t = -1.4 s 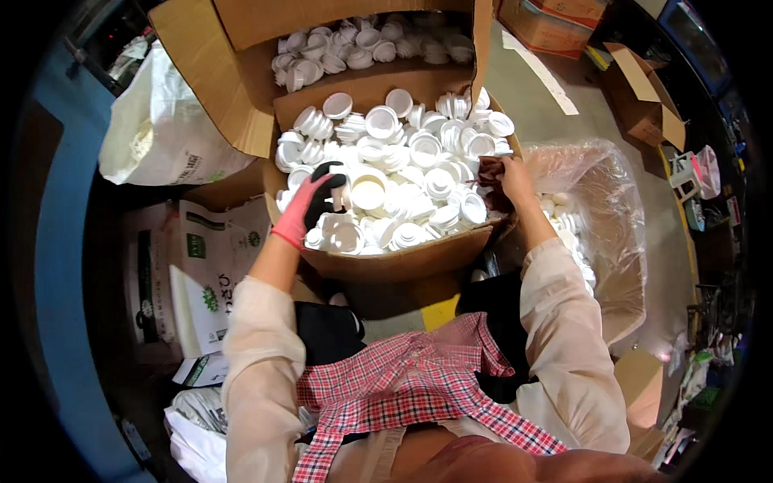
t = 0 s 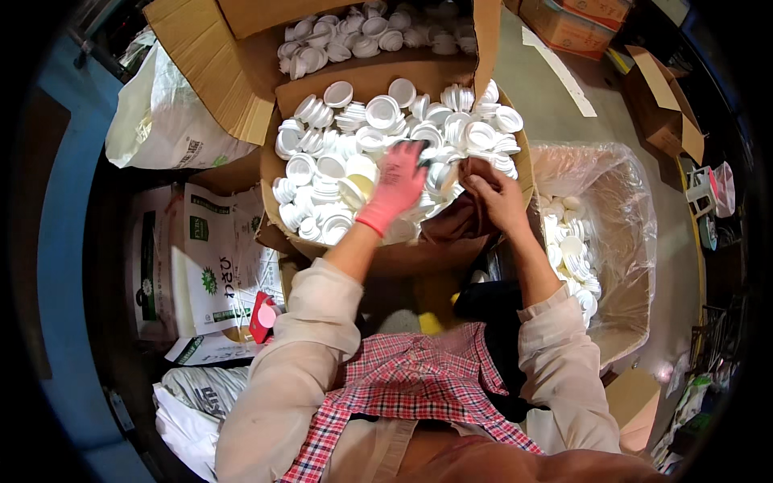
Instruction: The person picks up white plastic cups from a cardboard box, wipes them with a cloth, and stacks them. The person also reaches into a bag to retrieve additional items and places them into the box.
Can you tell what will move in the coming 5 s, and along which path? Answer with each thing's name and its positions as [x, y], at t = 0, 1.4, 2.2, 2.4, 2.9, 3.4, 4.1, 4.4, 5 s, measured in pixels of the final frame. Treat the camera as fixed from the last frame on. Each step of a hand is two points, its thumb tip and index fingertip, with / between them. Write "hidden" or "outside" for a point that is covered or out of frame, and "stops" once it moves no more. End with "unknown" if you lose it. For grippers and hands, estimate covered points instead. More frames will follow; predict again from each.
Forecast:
brown cloth: [464, 214] [368, 180] [449, 184] [424, 171] [398, 176] [385, 157] [412, 214] [422, 176] [406, 165]
white plastic cup: hidden hidden hidden [391, 186] [387, 160] [396, 198] hidden hidden hidden
left hand: [419, 169]/[419, 144] [386, 192]/[389, 177] [354, 191]/[351, 173] [370, 181]/[372, 165] [381, 174]/[405, 167] [400, 191]/[396, 168] [406, 176]/[390, 151] [413, 164]/[416, 147] [385, 171]/[390, 153]
right hand: [473, 178]/[474, 174] [394, 211]/[377, 188] [463, 192]/[457, 171] [431, 192]/[429, 170] [391, 207]/[382, 186] [406, 185]/[401, 156] [431, 212]/[427, 191] [423, 192]/[425, 173] [406, 190]/[405, 159]

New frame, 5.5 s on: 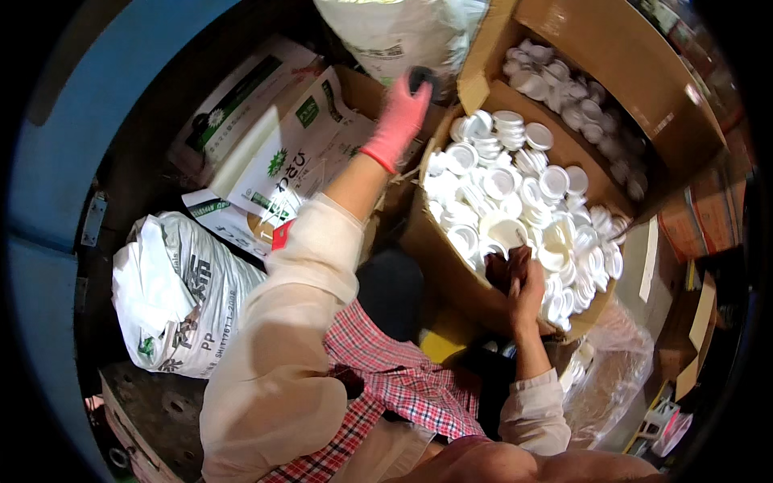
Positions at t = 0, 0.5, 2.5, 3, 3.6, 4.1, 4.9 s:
brown cloth: [504, 269] [488, 248] [493, 243] [594, 258] [592, 269] [583, 292] [575, 273]
white plastic cup: hidden [387, 161] [371, 141] [515, 208] [509, 210] [506, 211] hidden
white plastic cup: hidden hidden hidden hidden [499, 221] [473, 213] [530, 225]
left hand: [434, 92]/[423, 77] [389, 173]/[381, 152] [366, 133]/[368, 128] [539, 248]/[550, 214] [534, 263]/[544, 239] [469, 208]/[462, 188] [516, 196]/[542, 220]
right hand: [516, 272]/[519, 262] [498, 289]/[504, 271] [495, 294]/[501, 273] [519, 255]/[531, 239] [525, 260]/[534, 242] [547, 275]/[557, 259] [495, 268]/[505, 246]

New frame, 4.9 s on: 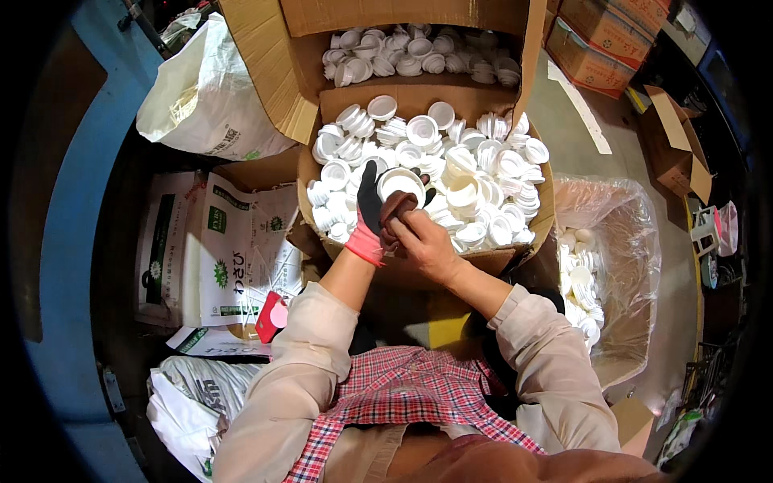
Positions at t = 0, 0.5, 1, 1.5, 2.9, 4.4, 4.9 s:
brown cloth: [395, 214] [420, 193] [423, 214] stops
white plastic cup: [401, 188] [404, 190] [355, 175] [402, 184] [405, 187] [449, 205] [602, 237]
stack of white plastic lids: hidden hidden hidden [499, 171] [426, 190] [459, 208] [601, 240]
left hand: [371, 176]/[412, 175] [394, 190]/[407, 176] [322, 165]/[345, 151] [361, 158]/[412, 152] [428, 203]/[411, 159] [445, 218]/[440, 196] [428, 203]/[428, 181]
right hand: [402, 243]/[391, 221] [411, 204]/[406, 185] [441, 198]/[448, 169] [510, 184]/[507, 178] [426, 218]/[433, 168] [476, 162]/[462, 188] [592, 239]/[605, 235]

